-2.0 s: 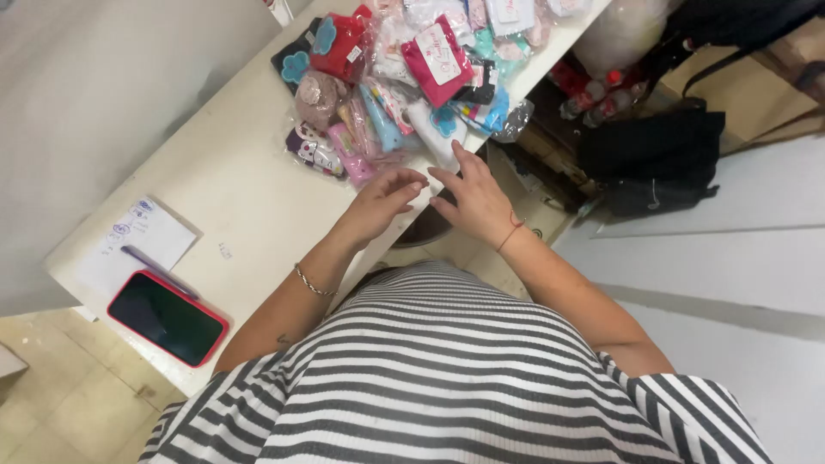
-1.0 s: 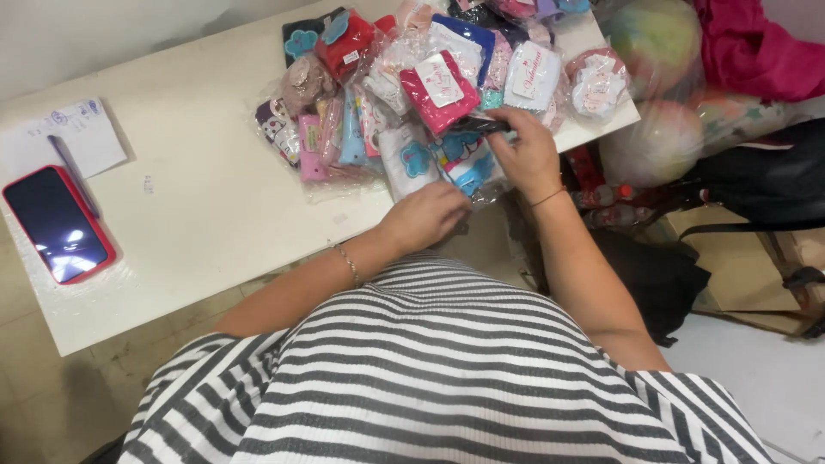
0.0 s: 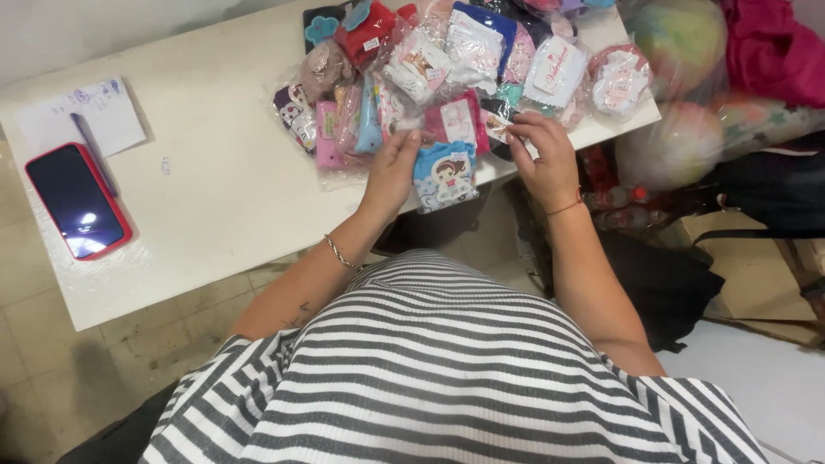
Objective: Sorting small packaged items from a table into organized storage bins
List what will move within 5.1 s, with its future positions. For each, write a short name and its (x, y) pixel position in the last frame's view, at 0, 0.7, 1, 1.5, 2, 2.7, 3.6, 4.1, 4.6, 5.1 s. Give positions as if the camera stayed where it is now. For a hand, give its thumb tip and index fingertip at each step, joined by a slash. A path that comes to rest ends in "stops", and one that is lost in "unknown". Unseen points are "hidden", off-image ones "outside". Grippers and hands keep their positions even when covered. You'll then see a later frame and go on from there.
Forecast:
blue cartoon-girl packet: (445, 175) (441, 200) (434, 209) (261, 215) (181, 219) (121, 349) outside outside outside outside
magenta packet with white label: (458, 122) (457, 137) (451, 143) (324, 154) (187, 180) (163, 220) hidden hidden hidden hidden
left hand: (420, 132)/(434, 134) (429, 154)/(439, 158) (429, 162)/(445, 163) (224, 163)/(261, 166) (131, 170)/(162, 167) (57, 331)/(53, 318) outside outside outside outside
right hand: (508, 135)/(508, 127) (473, 169)/(497, 147) (467, 167)/(476, 153) (340, 161)/(361, 132) (196, 198)/(189, 180) (140, 340)/(109, 306) outside outside outside outside

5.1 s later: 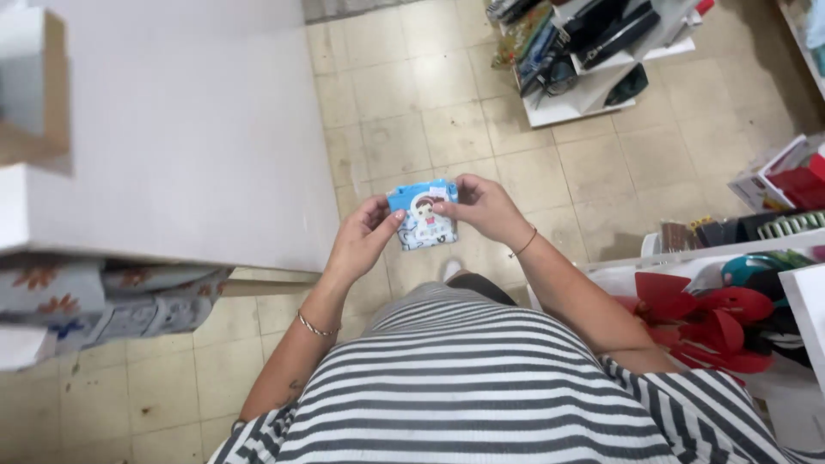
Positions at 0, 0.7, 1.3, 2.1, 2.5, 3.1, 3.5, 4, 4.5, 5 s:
blue cartoon-girl packet: (424, 215) outside outside outside outside outside outside outside outside outside
left hand: (405, 215)/(403, 201) outside outside outside outside outside outside outside stops
right hand: (429, 212)/(442, 200) outside outside outside outside outside outside outside outside outside

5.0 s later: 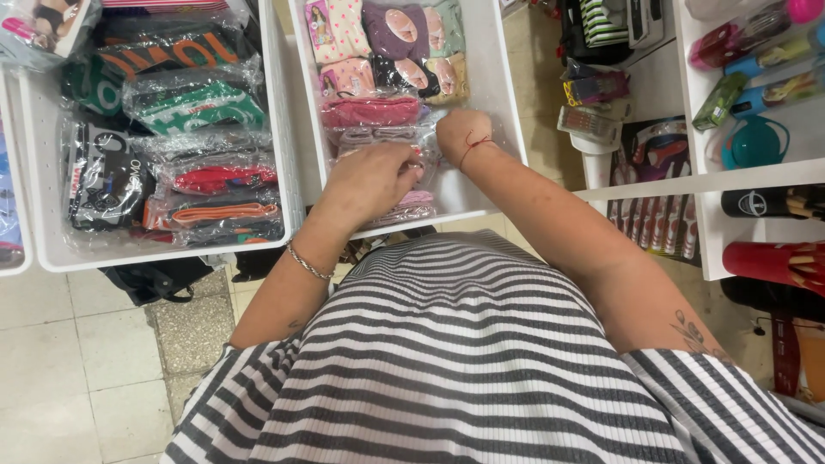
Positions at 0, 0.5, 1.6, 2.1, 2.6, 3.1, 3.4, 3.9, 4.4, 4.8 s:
blue cartoon-girl packet: (434, 134) (441, 121) (612, 241) hidden hidden hidden hidden hidden hidden hidden
left hand: (416, 172)/(416, 163) (421, 199)/(423, 192) (732, 421)/(735, 416) outside outside outside outside outside outside outside
right hand: (452, 136)/(453, 138) (442, 170)/(443, 160) (721, 412)/(719, 406) outside outside outside outside outside outside outside

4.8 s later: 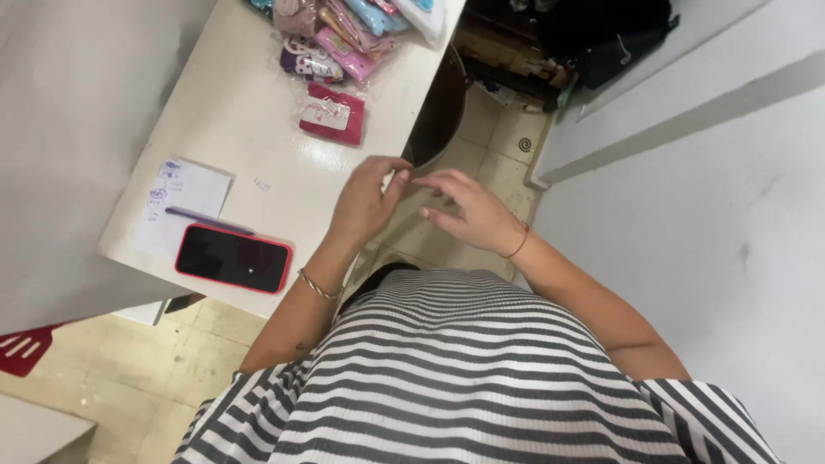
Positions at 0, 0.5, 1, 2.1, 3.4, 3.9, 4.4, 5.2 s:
purple and white cartoon packet: (311, 61) (315, 64) (292, 50) outside outside outside outside outside
left hand: (406, 172)/(409, 164) (310, 55)/(269, 53) (269, 43)/(256, 51) outside outside outside outside outside
right hand: (422, 211)/(417, 185) (399, 121)/(390, 106) (399, 89)/(384, 86) outside outside outside outside outside

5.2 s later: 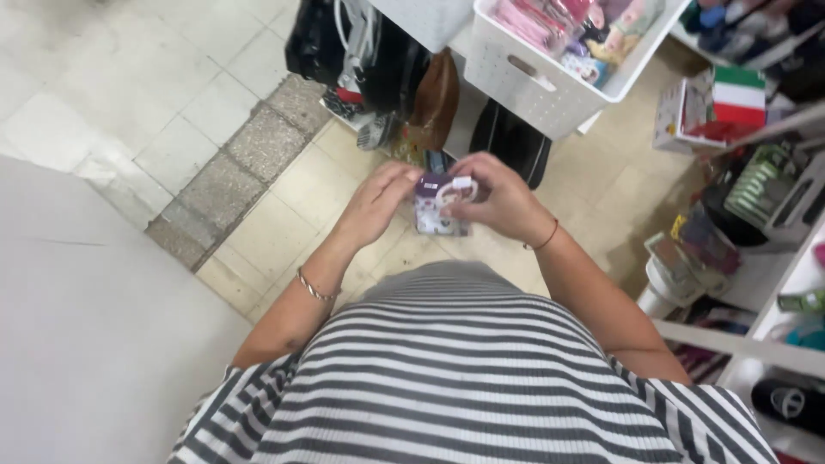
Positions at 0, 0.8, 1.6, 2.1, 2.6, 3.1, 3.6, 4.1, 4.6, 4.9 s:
purple and white cartoon packet: (443, 204) (622, 21) (582, 56) (585, 58) (585, 58) hidden hidden hidden hidden hidden
left hand: (417, 182)/(426, 177) (617, 21)/outside outside (640, 62)/(658, 64) (676, 438)/(686, 444) outside outside outside outside outside
right hand: (446, 219)/(457, 193) (635, 28)/(657, 2) (583, 93)/(587, 97) (650, 101)/(652, 86) outside outside outside outside outside outside

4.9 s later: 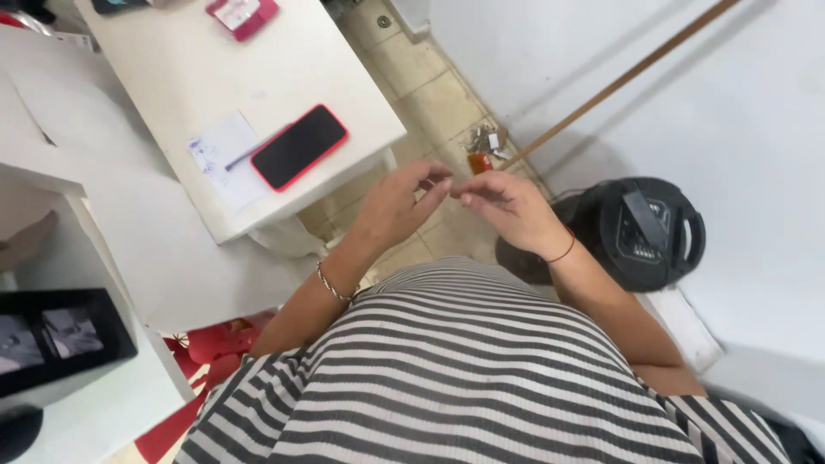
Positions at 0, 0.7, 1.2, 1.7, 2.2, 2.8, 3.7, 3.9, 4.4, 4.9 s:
pink and white cartoon packet: hidden hidden hidden outside outside outside (528, 265) (574, 307) outside outside
left hand: (451, 185)/(448, 172) outside outside outside outside outside (561, 292)/(537, 295) (595, 306)/(586, 324) outside outside
right hand: (461, 197)/(455, 190) outside outside outside outside outside (534, 265)/(514, 273) (568, 316)/(544, 329) outside outside

